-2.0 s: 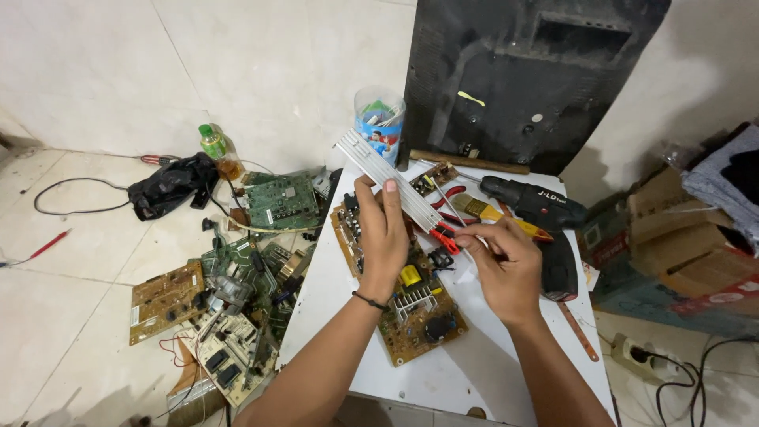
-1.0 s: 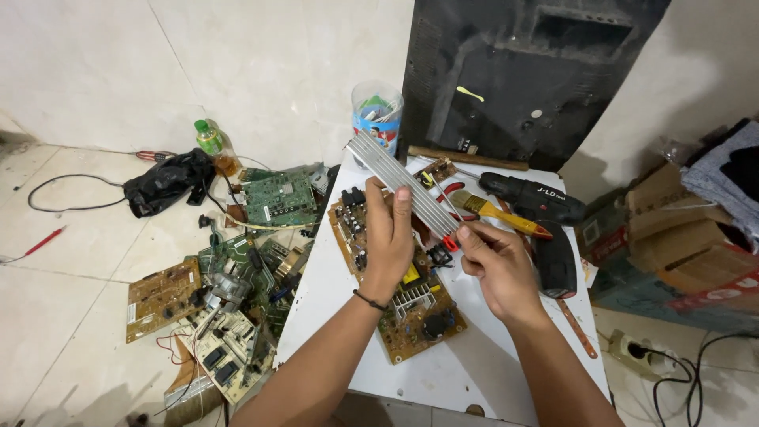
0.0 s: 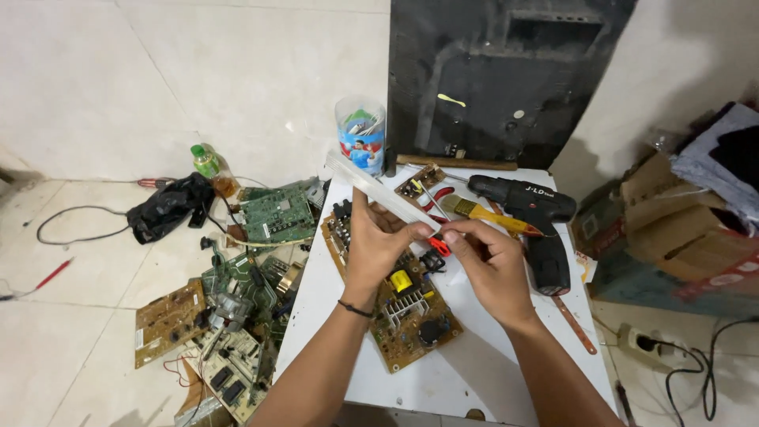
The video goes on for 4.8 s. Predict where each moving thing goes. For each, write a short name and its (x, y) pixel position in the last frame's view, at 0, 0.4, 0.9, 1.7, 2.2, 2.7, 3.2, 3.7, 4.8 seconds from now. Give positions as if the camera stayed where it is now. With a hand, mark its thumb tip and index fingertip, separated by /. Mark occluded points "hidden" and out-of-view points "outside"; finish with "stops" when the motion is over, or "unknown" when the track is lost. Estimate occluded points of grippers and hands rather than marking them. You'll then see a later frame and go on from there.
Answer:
silver finned aluminum heatsink: (383, 196) (382, 202) (385, 200) (388, 201) (394, 202) (394, 202) (399, 201) (391, 208) (387, 208)
left hand: (432, 227)/(378, 166) (433, 221)/(393, 189) (433, 226)/(394, 193) (435, 223)/(395, 192) (443, 233)/(402, 194) (441, 230)/(402, 192) (427, 211)/(413, 192) (434, 217)/(410, 199) (440, 223)/(417, 199)
right hand: (445, 229)/(438, 222) (453, 234)/(445, 219) (451, 236)/(444, 214) (453, 236)/(445, 221) (457, 233)/(450, 223) (459, 235)/(457, 228) (466, 224)/(457, 218) (466, 228)/(456, 225) (448, 231)/(451, 226)

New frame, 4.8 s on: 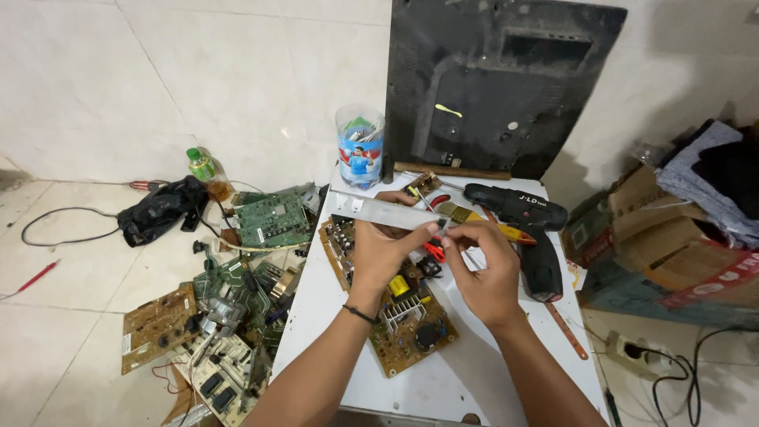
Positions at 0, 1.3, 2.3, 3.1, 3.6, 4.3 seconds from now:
silver finned aluminum heatsink: (387, 213) (388, 218) (383, 220) (415, 213) (425, 224) (429, 218)
left hand: (438, 228)/(416, 205) (443, 241)/(419, 206) (434, 237)/(423, 219) (438, 279)/(426, 247) (435, 291)/(436, 263) (449, 279)/(447, 260)
right hand: (446, 236)/(448, 232) (448, 240)/(449, 230) (449, 240)/(450, 240) (448, 251)/(433, 255) (446, 256)/(435, 260) (449, 250)/(434, 257)

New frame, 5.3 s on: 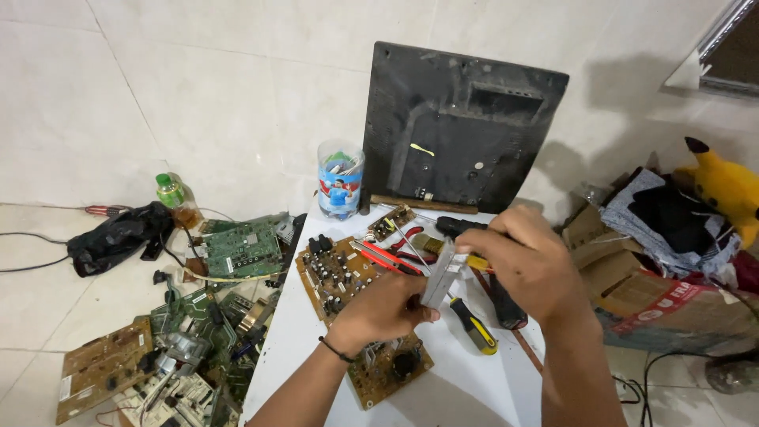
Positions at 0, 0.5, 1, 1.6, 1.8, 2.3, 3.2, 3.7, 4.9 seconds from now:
silver finned aluminum heatsink: (441, 275) (450, 283) (452, 289) (437, 250) (435, 239) (402, 230) (382, 223) (369, 230) (346, 233)
left hand: (433, 316)/(424, 314) (443, 320)/(425, 318) (453, 320)/(419, 320) (446, 295)/(445, 267) (434, 283)/(438, 263) (402, 249)/(421, 249) (381, 238)/(404, 241) (362, 230)/(376, 250) (328, 223)/(361, 232)
right hand: (471, 236)/(458, 241) (478, 223)/(475, 218) (461, 241)/(456, 240) (456, 249)/(444, 238) (447, 258)/(439, 235) (425, 272)/(422, 252) (403, 284)/(398, 260) (397, 288)/(391, 269) (384, 301)/(375, 303)

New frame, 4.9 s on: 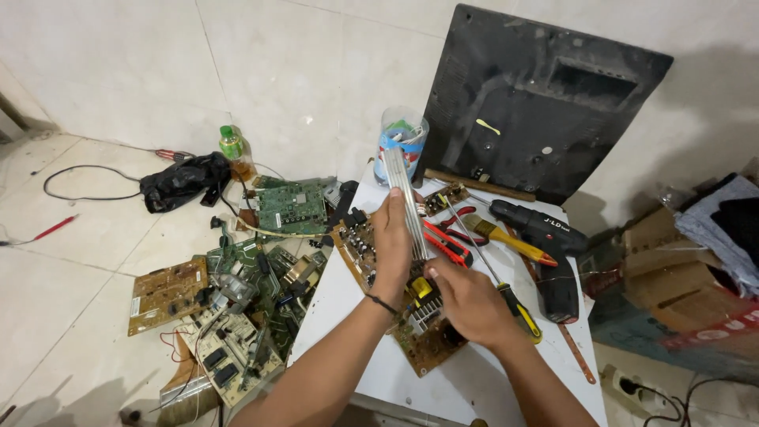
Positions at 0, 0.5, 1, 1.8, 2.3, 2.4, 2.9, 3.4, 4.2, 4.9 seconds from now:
silver finned aluminum heatsink: (407, 204) (441, 211) (474, 240) (497, 260) (499, 258) (499, 258) (499, 258) (480, 229) (477, 221) (456, 208)
thin metal wire: hidden hidden hidden (528, 226) (542, 228) (543, 227) (548, 230) hidden hidden hidden
left hand: (391, 191)/(421, 204) (436, 203)/(440, 211) (474, 233)/(453, 269) (494, 267)/(478, 273) (492, 268)/(471, 280) (493, 268)/(468, 282) (493, 268)/(465, 280) (473, 246)/(457, 241) (474, 238)/(458, 238) (454, 216)/(446, 229)
right hand: (435, 276)/(425, 277) (458, 268)/(449, 273) (475, 258)/(464, 264) (543, 235)/(531, 230) (559, 234)/(545, 231) (559, 233)/(548, 230) (566, 231)/(558, 230) (534, 237)/(518, 233) (493, 250)/(480, 238) (466, 252)/(456, 245)

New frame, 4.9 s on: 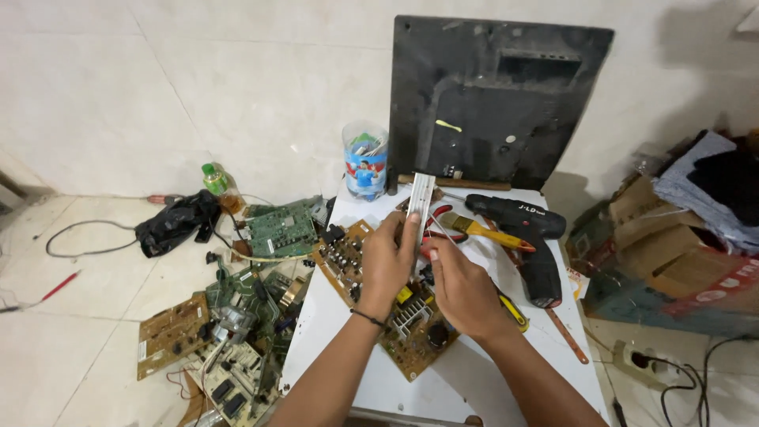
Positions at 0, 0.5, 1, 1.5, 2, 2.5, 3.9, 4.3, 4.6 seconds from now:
silver finned aluminum heatsink: (419, 211) (402, 212) (383, 218) (373, 218) (366, 217) (395, 221) (457, 261) (456, 256) (453, 246)
left hand: (417, 219)/(414, 232) (396, 208)/(399, 221) (370, 204)/(384, 219) (360, 204)/(374, 221) (349, 205)/(369, 222) (379, 199)/(399, 223) (457, 264)/(450, 261) (458, 264)/(450, 262) (453, 259)/(442, 254)
right hand: (434, 253)/(424, 247) (416, 275)/(406, 268) (414, 288)/(406, 280) (414, 290)/(399, 283) (415, 276)/(402, 280) (426, 258)/(440, 271) (499, 223)/(502, 250) (505, 217)/(509, 252) (499, 221)/(499, 250)

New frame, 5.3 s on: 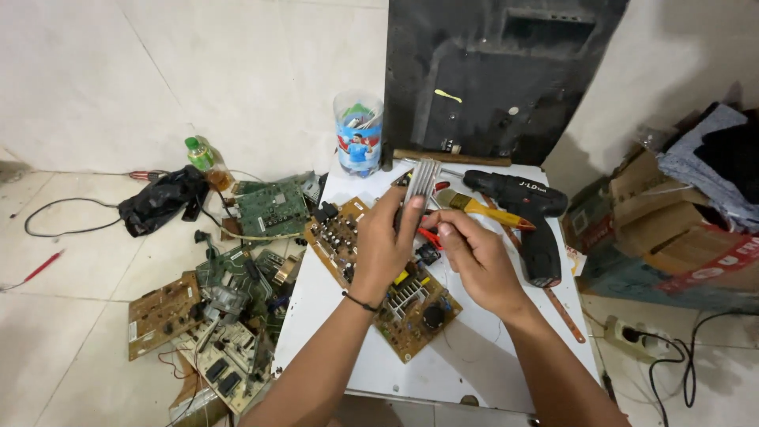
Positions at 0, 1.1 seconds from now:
silver finned aluminum heatsink: (417, 196) (371, 203)
left hand: (416, 202)/(416, 202) (399, 207)/(399, 213)
right hand: (450, 225)/(427, 223) (423, 244)/(429, 225)

